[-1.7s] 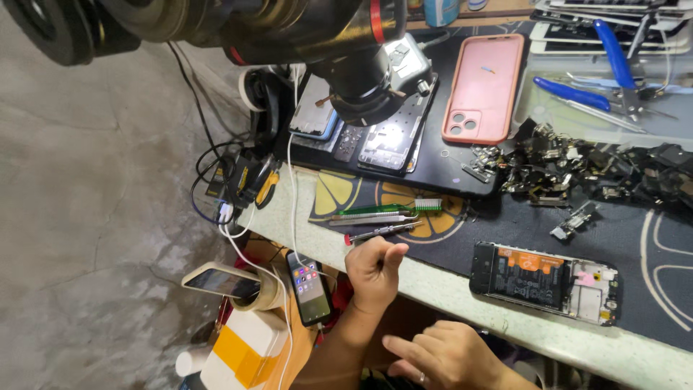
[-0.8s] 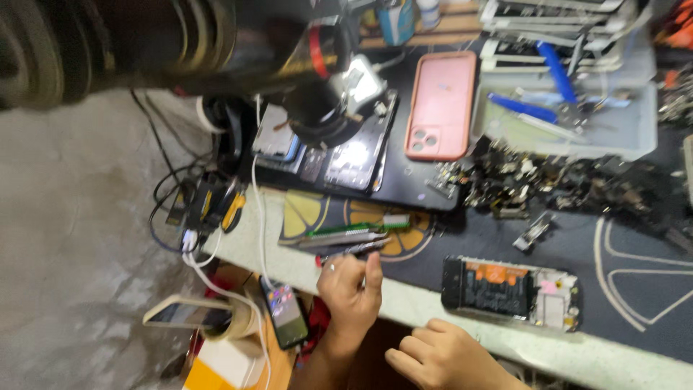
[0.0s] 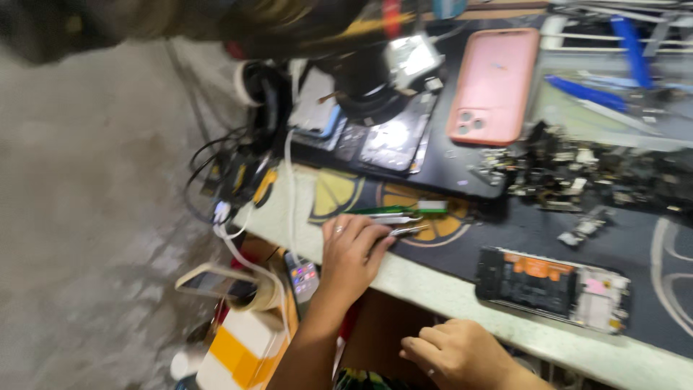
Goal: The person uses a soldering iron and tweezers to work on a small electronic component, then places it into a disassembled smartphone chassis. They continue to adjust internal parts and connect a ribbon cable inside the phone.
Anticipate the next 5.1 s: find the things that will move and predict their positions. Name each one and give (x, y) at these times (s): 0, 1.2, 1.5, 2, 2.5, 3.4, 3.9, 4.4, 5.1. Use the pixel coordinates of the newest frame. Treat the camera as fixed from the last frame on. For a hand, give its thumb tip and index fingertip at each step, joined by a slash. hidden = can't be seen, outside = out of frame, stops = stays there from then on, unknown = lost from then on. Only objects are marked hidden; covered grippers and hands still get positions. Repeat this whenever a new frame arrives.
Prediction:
red-capped precision screwdriver: (390, 233) (446, 239) (449, 227) (438, 223) (441, 228) (443, 233) stops
left hand: (393, 240)/(387, 231) (435, 230)/(416, 200) (457, 240)/(423, 193) (442, 227)/(407, 187) (449, 232)/(413, 189) (449, 237)/(416, 191) (450, 240)/(419, 193) stops
right hand: (409, 358)/(413, 345) (487, 283)/(486, 260) (491, 277)/(491, 256) (608, 283)/(606, 256) (567, 301)/(586, 277) (569, 314)/(570, 281) stops

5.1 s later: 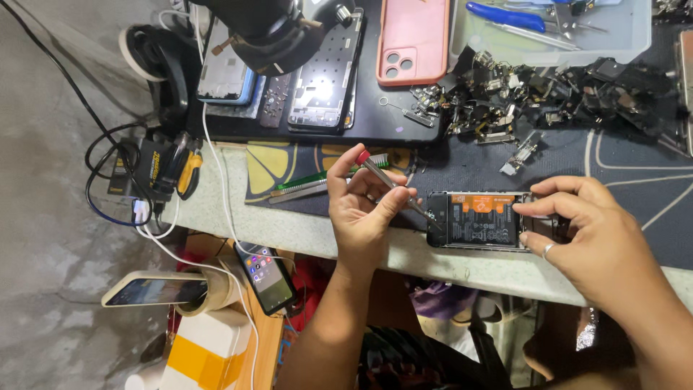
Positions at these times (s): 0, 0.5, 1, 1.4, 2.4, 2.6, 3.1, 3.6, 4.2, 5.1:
red-capped precision screwdriver: (394, 185) (396, 184) (403, 190) (398, 187) (390, 176) (381, 175) (373, 190) stops
left hand: (402, 189)/(363, 145) (404, 189)/(365, 145) (401, 187)/(371, 148) (397, 184)/(367, 146) (388, 181)/(351, 146) (378, 178)/(337, 150) (376, 196)/(324, 175) (378, 201)/(331, 173) (372, 198)/(327, 172) (373, 200)/(324, 177)
right hand: (524, 238)/(522, 207) (604, 192)/(598, 173) outside outside (452, 206)/(450, 200) (454, 197)/(454, 193) (452, 212)/(455, 207) (461, 211)/(463, 201) (458, 218)/(459, 207) (470, 201)/(463, 201)

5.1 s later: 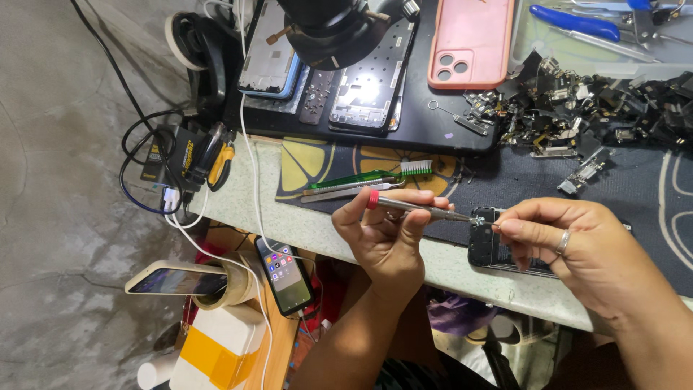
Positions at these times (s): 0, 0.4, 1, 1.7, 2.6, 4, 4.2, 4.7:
red-capped precision screwdriver: (420, 210) (420, 210) (429, 220) (473, 198) (487, 190) (489, 184) (490, 190) (492, 189)
left hand: (420, 217)/(370, 188) (420, 218)/(369, 191) (441, 231)/(382, 213) (481, 204)/(467, 180) (493, 197)/(495, 164) (490, 190)/(499, 158) (487, 195)/(493, 160) (491, 193)/(499, 164)
right hand: (513, 226)/(503, 225) (512, 223)/(501, 222) (515, 217)/(500, 217) (495, 231)/(507, 216) (498, 231)/(500, 213) (485, 241)/(501, 213) stops

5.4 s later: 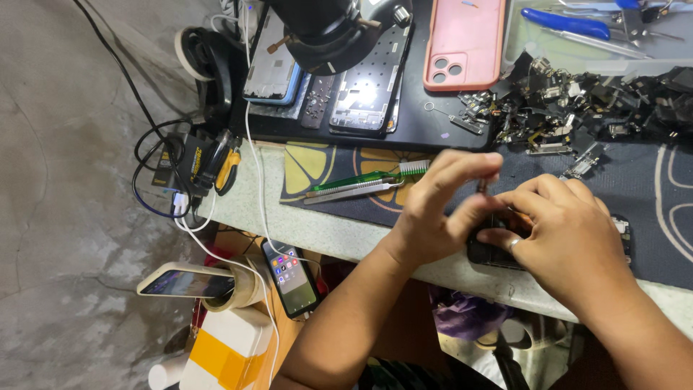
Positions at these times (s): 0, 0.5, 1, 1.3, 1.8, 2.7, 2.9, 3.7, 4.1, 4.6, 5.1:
red-capped precision screwdriver: (483, 184) (483, 181) (471, 184) (443, 164) (451, 171) (424, 163) (426, 166) (451, 184) (451, 148) (467, 156) (476, 158)
left hand: (489, 194)/(487, 159) (486, 187)/(488, 156) (474, 180)/(462, 145) (447, 168)/(403, 128) (455, 178)/(416, 132) (426, 166)/(381, 131) (426, 170)/(378, 135) (459, 195)/(402, 163) (461, 148)/(407, 113) (477, 170)/(427, 129) (484, 173)/(429, 131)
right hand: (487, 237)/(501, 210) (487, 236)/(496, 208) (485, 236)/(497, 206) (494, 222)/(501, 200) (504, 211)/(504, 192) (510, 203)/(505, 197) (511, 200)/(502, 198) (522, 187)/(510, 191) (538, 178)/(522, 187) stops

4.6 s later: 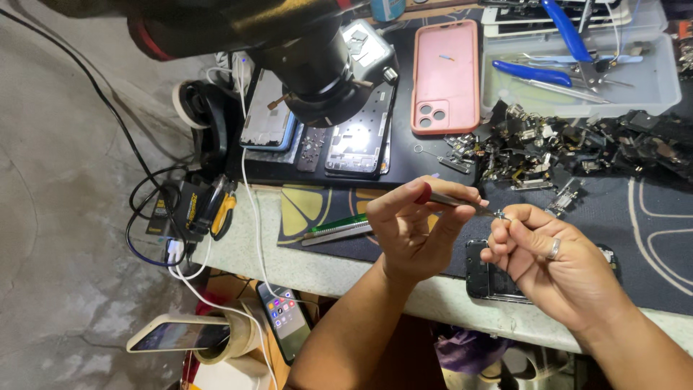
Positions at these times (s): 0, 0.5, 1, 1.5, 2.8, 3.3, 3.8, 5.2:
red-capped precision screwdriver: (457, 203) (465, 205) (458, 211) (488, 226) (498, 221) (491, 217) (503, 211) (453, 183)
opened smartphone with black and orange battery: (540, 273) (540, 273) (540, 273) (540, 273) (534, 277) (524, 266) stops
left hand: (467, 213)/(419, 181) (473, 216)/(421, 183) (477, 215)/(444, 182) (496, 230)/(486, 202) (500, 219)/(512, 199) (496, 207)/(504, 182) (504, 219)/(514, 187) (459, 186)/(426, 137)
right hand: (520, 220)/(505, 223) (521, 220)/(506, 224) (545, 214)/(517, 199) (497, 267)/(502, 245) (497, 304)/(503, 238) (487, 295)/(500, 235) (490, 300)/(504, 234) (503, 240)/(502, 227)

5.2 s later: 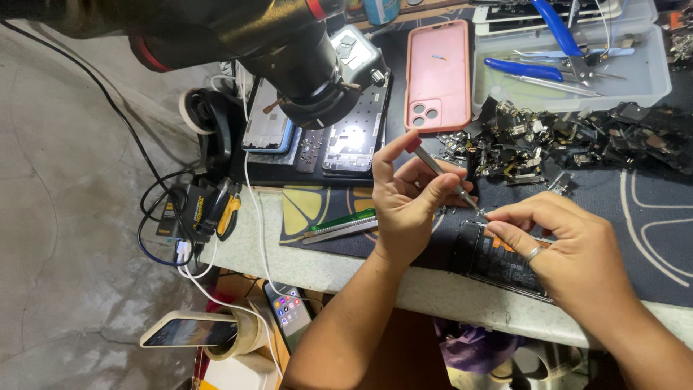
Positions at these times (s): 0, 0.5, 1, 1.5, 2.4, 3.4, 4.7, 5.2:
red-capped precision screwdriver: (444, 177) (453, 185) (444, 184) (446, 187) (442, 187) (438, 188) (442, 191) (434, 192)
left hand: (450, 179)/(417, 132) (463, 192)/(425, 149) (450, 188)/(406, 153) (454, 193)/(407, 159) (453, 195)/(404, 165) (447, 194)/(396, 164) (458, 200)/(406, 172) (451, 197)/(407, 170)
right hand: (495, 231)/(494, 219) (501, 225)/(500, 221) (503, 223)/(508, 217) (498, 227)/(506, 218) (498, 221)/(508, 214) (502, 217)/(503, 214) (503, 217)/(504, 216) (487, 278)/(501, 220)

